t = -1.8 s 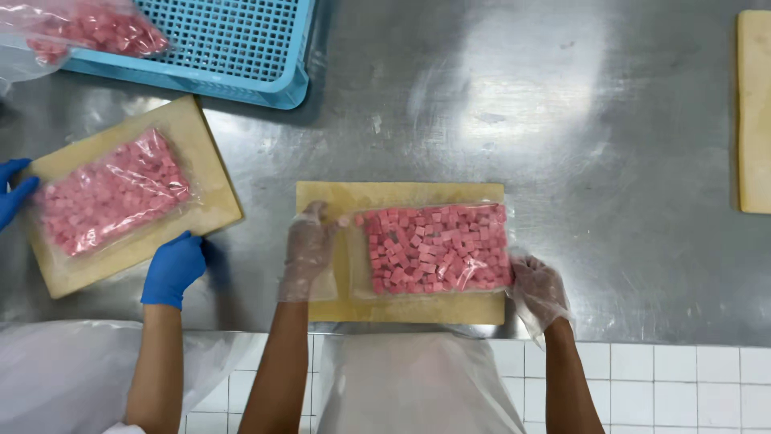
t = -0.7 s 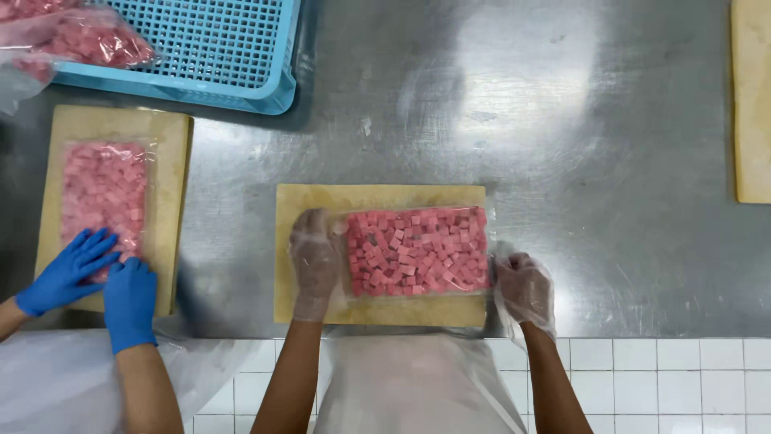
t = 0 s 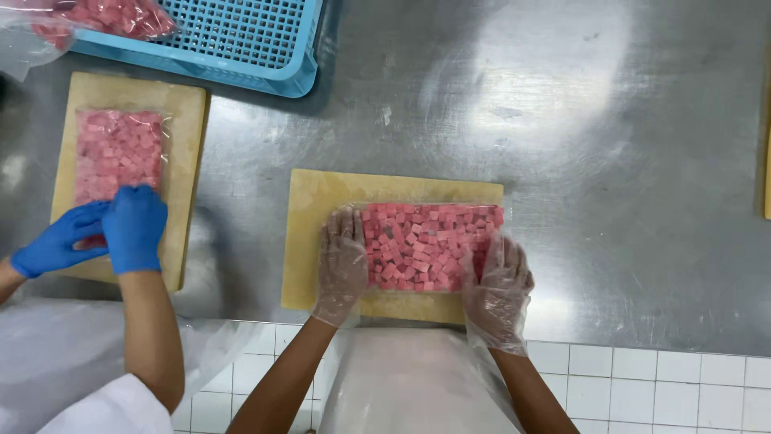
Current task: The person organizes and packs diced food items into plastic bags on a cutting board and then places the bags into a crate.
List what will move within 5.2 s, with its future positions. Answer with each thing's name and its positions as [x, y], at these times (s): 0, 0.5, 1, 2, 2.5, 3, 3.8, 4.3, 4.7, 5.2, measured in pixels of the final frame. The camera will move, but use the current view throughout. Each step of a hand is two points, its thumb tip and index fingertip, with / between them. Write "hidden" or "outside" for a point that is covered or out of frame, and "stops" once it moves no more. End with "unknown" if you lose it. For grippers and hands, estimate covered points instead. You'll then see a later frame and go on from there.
left hand: [351, 250]/[355, 213] [361, 256]/[362, 211] [364, 241]/[360, 211] [361, 248]/[360, 215] [367, 247]/[365, 214] [361, 244]/[353, 212] [355, 262]/[362, 215] [357, 270]/[368, 234] [362, 261]/[367, 221] [361, 264]/[363, 223]
right hand: [466, 267]/[502, 234] [375, 274]/[378, 240] [370, 274]/[388, 236] [377, 247]/[381, 229] [388, 245]/[394, 219] [475, 240]/[494, 204] [496, 214]/[511, 216] [498, 272]/[498, 284] [488, 285]/[495, 281] [478, 278]/[483, 279]

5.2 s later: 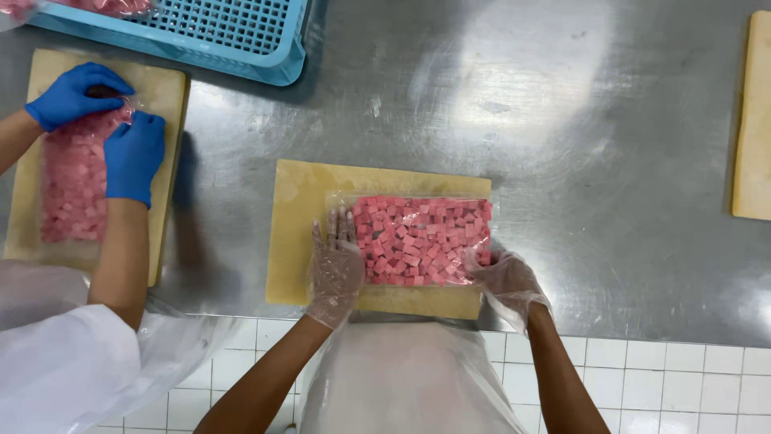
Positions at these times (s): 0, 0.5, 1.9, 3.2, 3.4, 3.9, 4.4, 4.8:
left hand: [346, 256]/[349, 215] [346, 249]/[347, 216] [345, 234]/[350, 191] [340, 219]/[324, 196] [348, 230]/[350, 196] [342, 265]/[319, 248] [344, 278]/[319, 274] [340, 279]/[337, 278]
right hand: [463, 271]/[468, 272] [460, 269]/[469, 266] [500, 201]/[501, 202] [406, 230]/[407, 201] [460, 208]/[467, 186] [374, 190]/[376, 187] [322, 198]/[317, 191] [331, 204]/[344, 202]

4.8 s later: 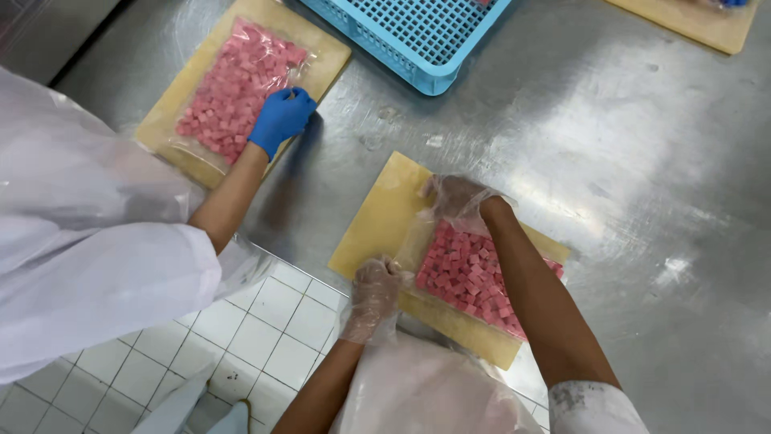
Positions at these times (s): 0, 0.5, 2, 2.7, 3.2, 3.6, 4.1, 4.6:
clear plastic bag of pink diced food: [483, 276] [487, 274] [486, 278] [488, 273] [490, 267] stops
left hand: [400, 277]/[397, 275] [420, 292]/[411, 283] [412, 283]/[403, 286] [405, 282]/[405, 277] [411, 277]/[406, 278] [436, 234]/[411, 227] [432, 232]/[425, 235] [411, 276]/[404, 275]
right hand: [427, 208]/[435, 212] [426, 222]/[429, 222] [444, 206]/[444, 203] [434, 200]/[441, 208] [445, 199]/[447, 209] [451, 211]/[445, 214] [440, 191]/[453, 201] [475, 201]/[454, 209]

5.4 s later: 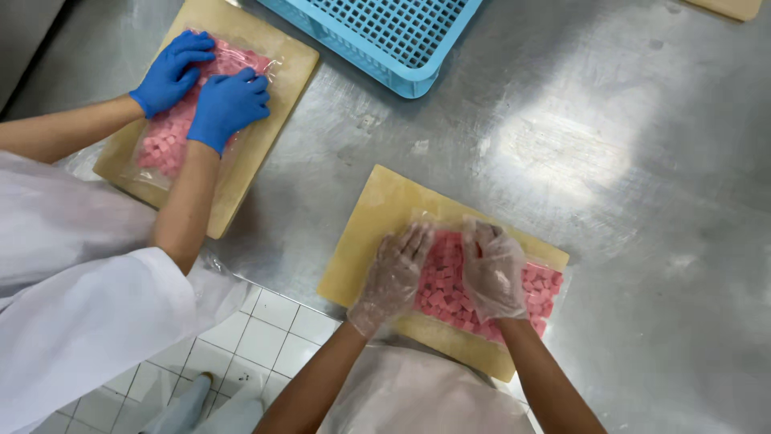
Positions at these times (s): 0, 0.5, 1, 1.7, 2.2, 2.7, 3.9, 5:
clear plastic bag of pink diced food: [481, 285] [485, 288] [480, 293] [476, 299] [486, 300] [497, 298] [489, 291] [434, 24]
left hand: [415, 259]/[436, 234] [419, 261]/[433, 228] [398, 288]/[377, 258] [397, 309]/[389, 317] [410, 315]/[403, 320] [441, 277]/[431, 281] [445, 261]/[430, 251] outside
right hand: [456, 234]/[462, 234] [502, 280]/[532, 250] [502, 241]/[522, 229] [402, 225]/[417, 226] [435, 221]/[441, 225] [454, 229]/[458, 227] [558, 311]/[552, 309] [508, 44]/[502, 52]

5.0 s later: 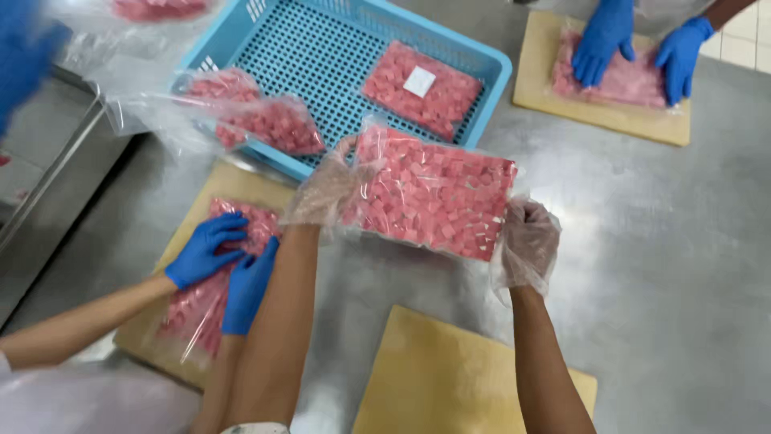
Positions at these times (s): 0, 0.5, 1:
clear plastic bag of pink diced food: [431, 193] [395, 82] [412, 71]
left hand: [382, 165]/[369, 140] [367, 55]/[360, 51] outside
right hand: [506, 202]/[502, 210] [465, 87]/[471, 96] [527, 91]/[543, 84]

